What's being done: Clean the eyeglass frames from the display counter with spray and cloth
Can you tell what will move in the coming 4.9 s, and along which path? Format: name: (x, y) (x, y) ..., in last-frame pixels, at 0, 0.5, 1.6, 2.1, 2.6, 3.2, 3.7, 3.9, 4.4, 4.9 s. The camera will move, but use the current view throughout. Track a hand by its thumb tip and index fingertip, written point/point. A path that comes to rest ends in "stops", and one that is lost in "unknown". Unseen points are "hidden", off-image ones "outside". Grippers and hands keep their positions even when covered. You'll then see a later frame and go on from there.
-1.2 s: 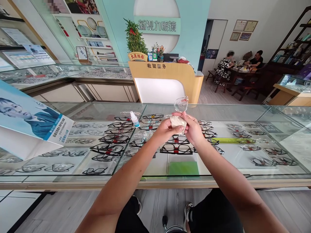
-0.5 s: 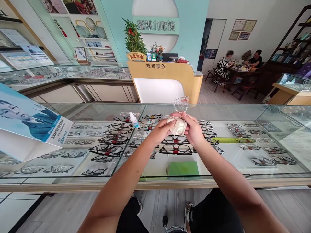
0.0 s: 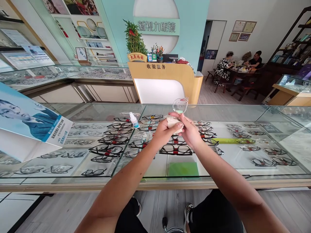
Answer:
clear-framed eyeglasses: (180, 113) (181, 111) (181, 111) (179, 113) (172, 114) (173, 121) stops
cream cleaning cloth: (174, 124) (179, 125) (179, 125) (174, 124) (165, 113) stops
left hand: (184, 125)/(181, 124) (179, 122)/(182, 123) (181, 124)/(183, 124) (178, 118)/(181, 123) (159, 107)/(169, 109) (166, 110)/(172, 110) (172, 118)/(174, 112) (173, 118)/(173, 114) (174, 121)/(171, 117) (175, 121)/(172, 116)
right hand: (181, 112)/(169, 118) (182, 111)/(173, 116) (184, 109)/(176, 116) (180, 113)/(171, 118) (180, 114)/(173, 123) (172, 121)/(167, 129) (173, 120)/(169, 129) (174, 120)/(169, 130) stops

